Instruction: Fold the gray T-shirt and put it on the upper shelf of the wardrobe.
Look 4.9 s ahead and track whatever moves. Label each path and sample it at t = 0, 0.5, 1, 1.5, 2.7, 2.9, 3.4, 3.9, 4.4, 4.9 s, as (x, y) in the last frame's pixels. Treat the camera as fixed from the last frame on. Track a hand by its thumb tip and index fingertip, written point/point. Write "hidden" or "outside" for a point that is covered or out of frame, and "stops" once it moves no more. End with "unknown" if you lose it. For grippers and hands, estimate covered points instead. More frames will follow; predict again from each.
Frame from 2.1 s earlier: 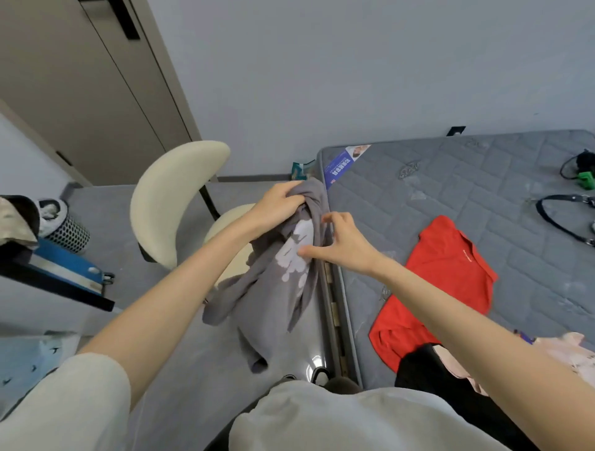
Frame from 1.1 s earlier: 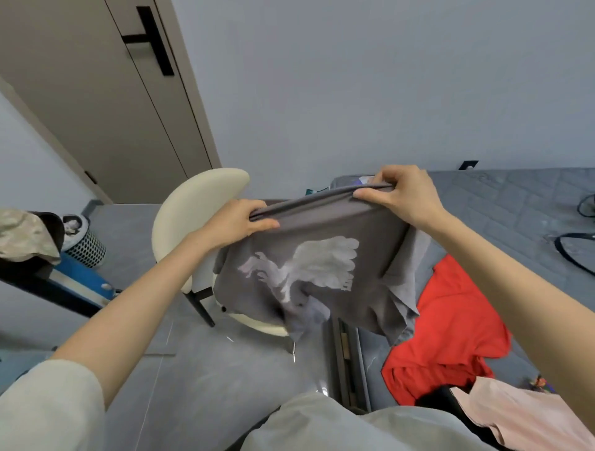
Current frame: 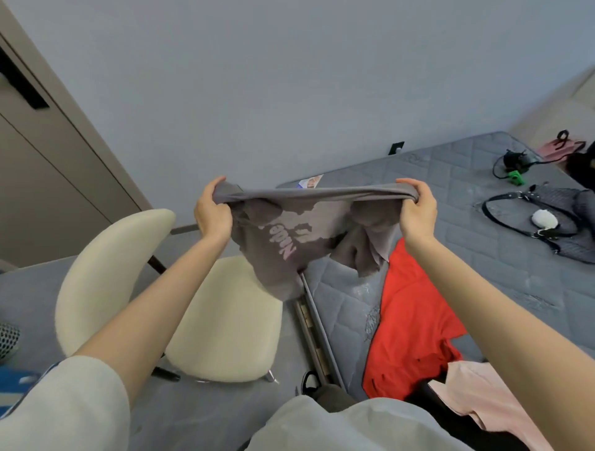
gray printed T-shirt: (311, 228) (345, 301) (350, 314) (374, 248) (365, 264) (362, 263) (353, 254) (356, 256) stops
left hand: (214, 210)/(224, 180) (220, 242)/(228, 209) (281, 220)/(283, 211) (325, 176)/(331, 172) (318, 247)/(311, 245) (315, 246)/(310, 245) (301, 237)/(299, 226) (319, 217)/(319, 212) (339, 205)/(338, 205) (327, 217)/(325, 216)
right hand: (410, 209)/(396, 184) (487, 272)/(476, 261) (485, 287)/(483, 272) (447, 233)/(451, 223) (334, 226)/(329, 224) (318, 220)/(318, 220) (313, 217)/(315, 218) (344, 213)/(356, 206) (364, 202)/(361, 203) (348, 210)/(359, 207)

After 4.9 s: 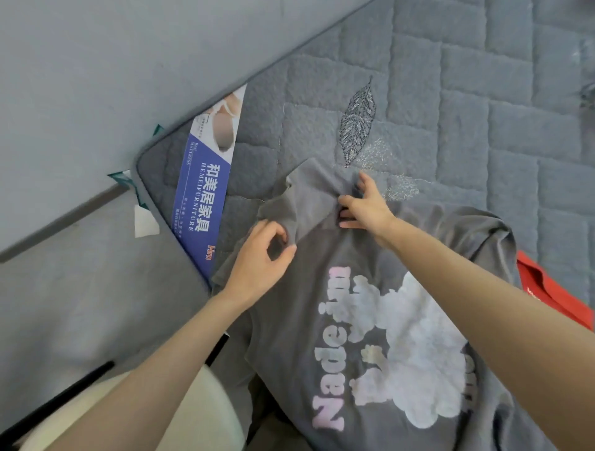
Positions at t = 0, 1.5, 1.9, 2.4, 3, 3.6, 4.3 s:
gray printed T-shirt: (386, 321) (384, 339) (387, 340) (387, 340) (395, 346) (392, 355) (393, 371)
left hand: (293, 246)/(287, 246) (250, 206)/(254, 225) (262, 284)/(250, 267) (287, 435)/(283, 411) outside outside outside
right hand: (338, 197)/(358, 171) (380, 222)/(376, 221) (382, 285)/(388, 275) outside outside outside outside

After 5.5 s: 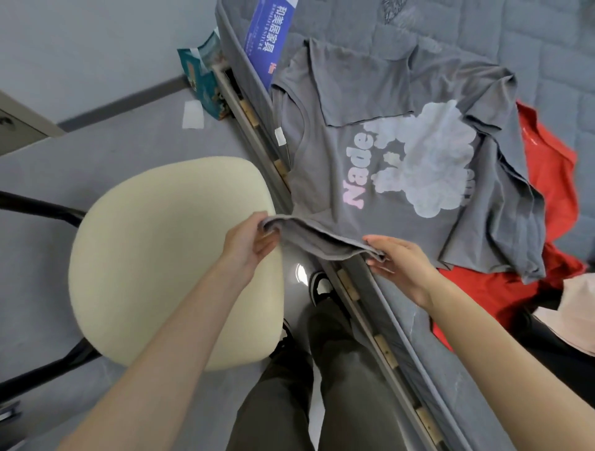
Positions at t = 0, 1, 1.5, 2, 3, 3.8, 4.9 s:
gray printed T-shirt: (404, 158) (399, 147) (395, 145) (390, 143) (437, 157) (436, 156) (460, 158)
left hand: (269, 216)/(269, 220) (317, 157)/(277, 161) (321, 160)/(299, 156) (280, 142)/(277, 124) (382, 157)/(364, 136) (377, 146)/(362, 141) (345, 45)/(325, 29)
right hand: (368, 241)/(361, 240) (327, 105)/(307, 94) (303, 109)/(292, 90) (337, 86)/(332, 73) (466, 123)/(450, 111) (441, 44)/(442, 58) outside

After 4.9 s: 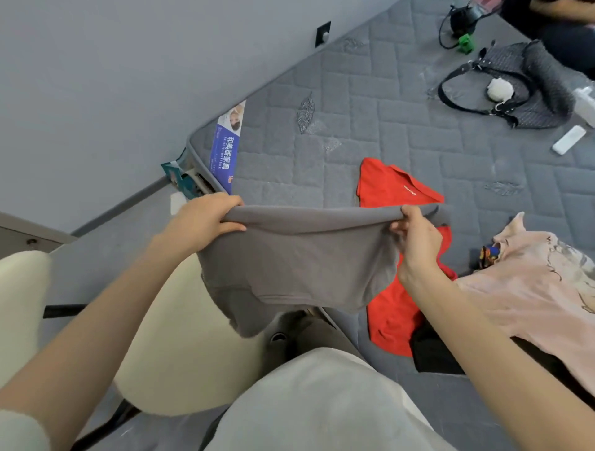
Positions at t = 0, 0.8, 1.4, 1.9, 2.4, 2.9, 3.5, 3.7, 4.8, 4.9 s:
gray printed T-shirt: (307, 259) (310, 170) (310, 198) (312, 199) (314, 210) (323, 178) (329, 36) (326, 73) (315, 174) (316, 174)
left hand: (247, 224)/(240, 214) (258, 129)/(264, 116) (249, 216)/(255, 197) (297, 198)/(300, 183) (339, 193)/(334, 180) (326, 154)/(320, 161) (292, 64)/(286, 42) (294, 112)/(278, 96) (292, 165)/(292, 172) (286, 155)/(286, 154)
right hand: (402, 206)/(398, 216) (367, 141)/(366, 132) (351, 236)/(349, 233) (334, 233)/(335, 246) (335, 231)/(332, 243) (356, 195)/(357, 191) (370, 41)/(376, 38) (361, 92)/(365, 96) (339, 192)/(348, 183) (340, 165)/(354, 161)

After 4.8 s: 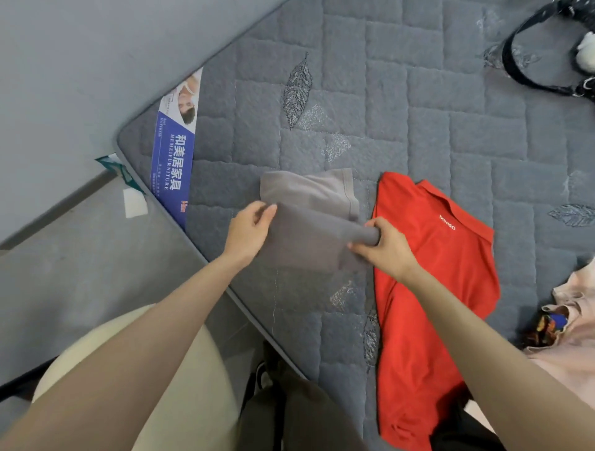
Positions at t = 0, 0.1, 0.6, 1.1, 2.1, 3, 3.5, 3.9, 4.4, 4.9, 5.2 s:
gray printed T-shirt: (311, 223) (312, 217) (311, 209) (275, 268) outside hidden hidden hidden hidden hidden hidden
left hand: (273, 206)/(274, 217) (264, 184)/(265, 177) (292, 201)/(266, 182) (237, 257)/(217, 243) unknown
right hand: (348, 248)/(362, 232) (351, 204)/(373, 193) (334, 203)/(356, 194) (308, 252)/(324, 235) outside unknown

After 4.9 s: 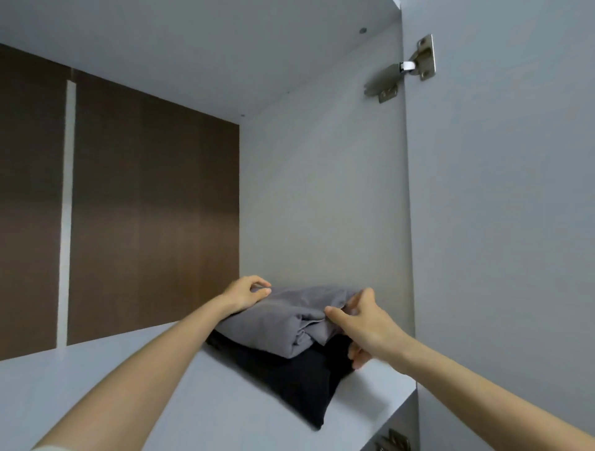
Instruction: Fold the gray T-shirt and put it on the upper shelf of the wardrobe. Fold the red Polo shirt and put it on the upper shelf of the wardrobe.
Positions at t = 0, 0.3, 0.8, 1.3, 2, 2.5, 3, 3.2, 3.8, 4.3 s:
gray printed T-shirt: (286, 318) (274, 322) (282, 333) (302, 332) (302, 332) (302, 332) hidden hidden hidden hidden
left hand: (269, 292)/(267, 288) (275, 283)/(277, 283) (276, 297)/(282, 293) (325, 269)/(327, 255) unknown
right hand: (326, 308)/(348, 311) (293, 282)/(293, 286) (293, 322)/(295, 316) (388, 290)/(375, 290) unknown

